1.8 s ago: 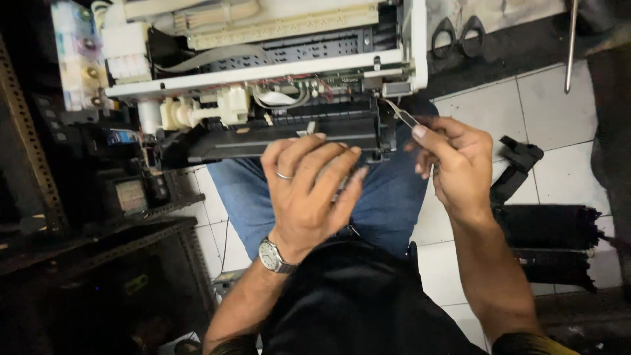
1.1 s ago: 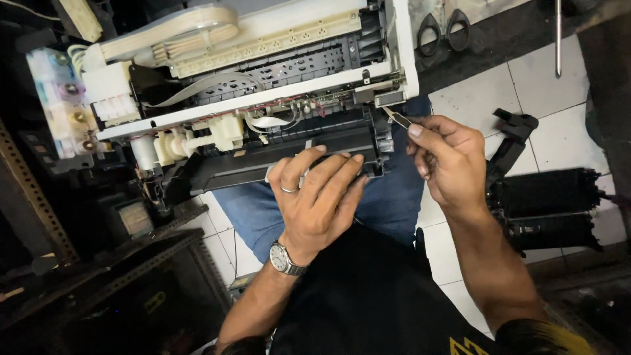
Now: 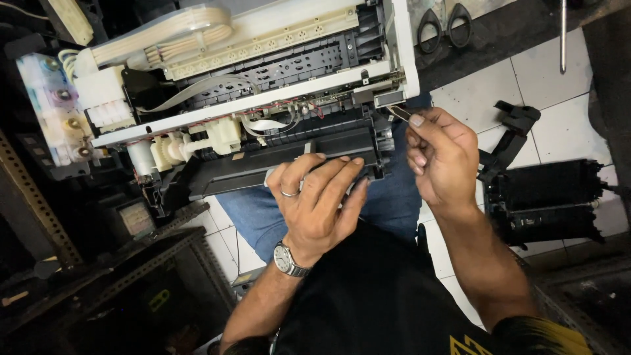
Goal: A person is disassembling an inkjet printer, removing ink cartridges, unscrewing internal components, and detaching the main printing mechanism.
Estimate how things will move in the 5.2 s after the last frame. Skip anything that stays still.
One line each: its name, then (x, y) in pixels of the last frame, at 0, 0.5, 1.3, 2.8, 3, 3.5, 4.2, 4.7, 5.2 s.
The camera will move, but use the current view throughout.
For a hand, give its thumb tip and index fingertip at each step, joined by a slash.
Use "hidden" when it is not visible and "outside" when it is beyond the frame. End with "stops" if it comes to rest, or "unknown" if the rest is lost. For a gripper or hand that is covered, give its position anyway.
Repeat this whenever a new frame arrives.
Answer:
metal tweezers: (402, 114) (428, 128) (414, 124) (409, 133) (410, 130) (415, 120) (421, 112) (423, 108) (420, 112)
right hand: (419, 121)/(416, 122) (449, 143)/(443, 134) (426, 142)/(422, 131) (415, 152)/(414, 139) (418, 149)/(415, 135) (428, 133)/(424, 125) (438, 117)/(432, 111) (439, 112)/(434, 106) (434, 120)/(429, 112)

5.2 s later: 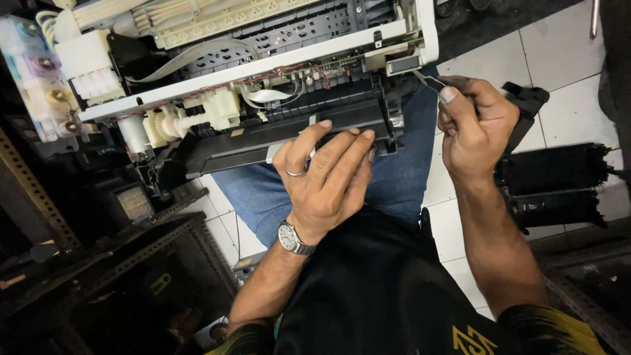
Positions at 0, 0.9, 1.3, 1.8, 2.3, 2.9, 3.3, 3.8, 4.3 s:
left hand: (369, 148)/(371, 131) (371, 149)/(371, 132) (370, 148)/(371, 133) (369, 149)/(369, 135) (374, 150)/(370, 134) (374, 145)/(375, 127) (376, 145)/(374, 128) (375, 139)/(378, 116) (369, 137)/(380, 120)

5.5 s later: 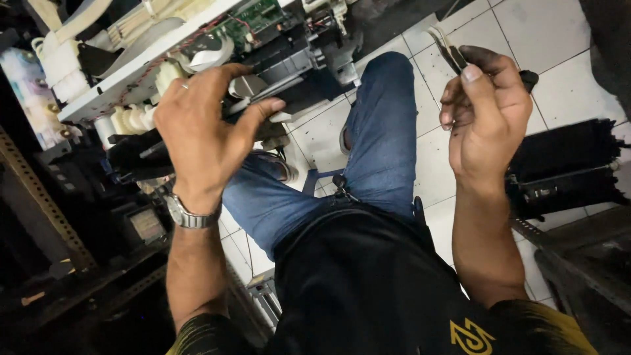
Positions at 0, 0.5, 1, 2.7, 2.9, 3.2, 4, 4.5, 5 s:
metal tweezers: (452, 54) (421, 48) outside hidden hidden hidden hidden hidden hidden
opened inkjet printer: (187, 35) (177, 10) outside (153, 11) stops
left hand: (286, 98)/(244, 70) (277, 92)/(242, 66) (271, 69)/(235, 37) (254, 79)/(204, 20) (201, 28)/outside outside outside outside outside
right hand: (471, 70)/(467, 53) (439, 68)/(438, 39) outside unknown

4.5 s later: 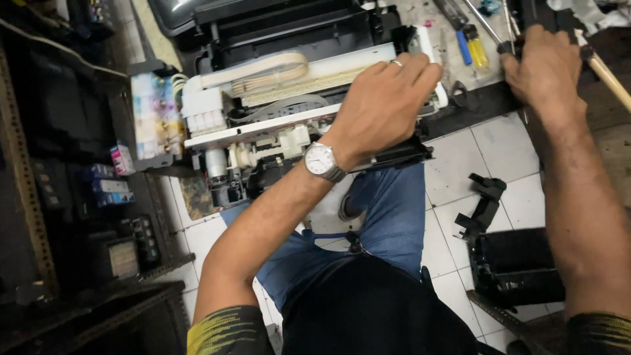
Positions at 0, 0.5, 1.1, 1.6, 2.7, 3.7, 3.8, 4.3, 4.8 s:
long black-handled screwdriver: (502, 45) (502, 39) (552, 27) (482, 187) (477, 182) (478, 183) (478, 183) (482, 185) (486, 187)
left hand: (422, 83)/(430, 72) (422, 83)/(424, 73) (431, 73)/(425, 69) (441, 88)/(446, 79) (432, 88)/(441, 83) (430, 92)/(438, 87) (431, 92)/(439, 87) (430, 93)/(439, 89) (438, 97)/(445, 88)
right hand: (510, 57)/(536, 46) (500, 41)/(516, 32) (600, 3)/outside (480, 206)/(482, 185) (476, 204)/(480, 182) (478, 204)/(480, 186) (476, 204)/(479, 186) (481, 204)/(485, 185) (482, 206)/(490, 184)

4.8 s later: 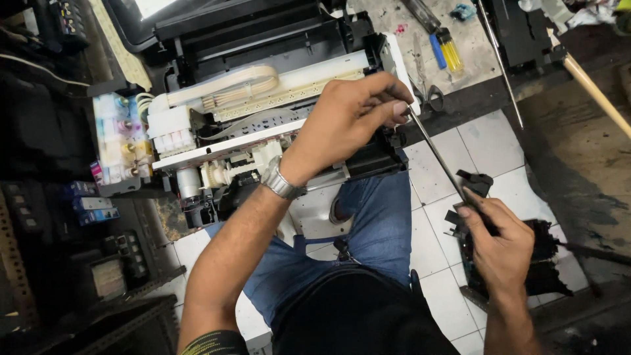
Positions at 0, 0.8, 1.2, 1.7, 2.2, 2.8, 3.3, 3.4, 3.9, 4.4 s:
long black-handled screwdriver: (461, 193) (435, 234) (426, 240) (427, 237) (427, 234) (431, 230) (423, 235) (424, 233) (422, 237) (415, 240)
small silver screw: (408, 107) (408, 139) (390, 136) (392, 135) (390, 136) (395, 139) hidden hidden hidden hidden
left hand: (402, 111)/(409, 102) (387, 127)/(403, 102) (391, 129)/(402, 107) (389, 115)/(397, 105) (386, 114)/(396, 107) (387, 115)/(395, 106) (387, 116)/(397, 107) (387, 117)/(399, 107) (394, 112)/(404, 96) (400, 224)/(400, 219)
right hand: (460, 211)/(466, 189) (438, 262)/(434, 238) (429, 260)/(422, 234) (430, 256)/(422, 232) (432, 253)/(427, 225) (429, 252)/(431, 231) (434, 241)/(417, 232) (431, 240)/(421, 232) (433, 233)/(411, 236) (424, 237)/(409, 241)

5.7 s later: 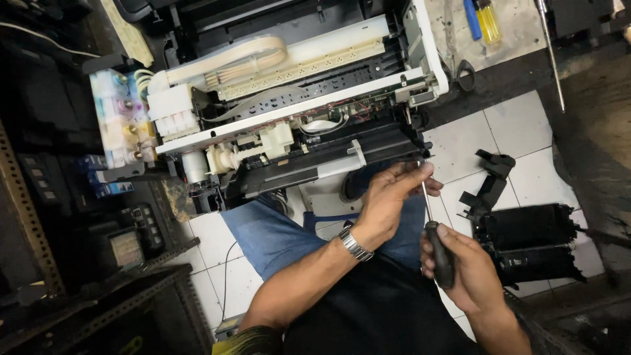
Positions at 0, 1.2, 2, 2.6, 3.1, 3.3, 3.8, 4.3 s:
right hand: (442, 229)/(426, 235) (439, 219)/(423, 221) (438, 222)/(423, 227) (441, 223)/(423, 231) (441, 225)/(428, 232) (445, 218)/(429, 222) (444, 220)/(433, 228) (440, 219)/(425, 231)

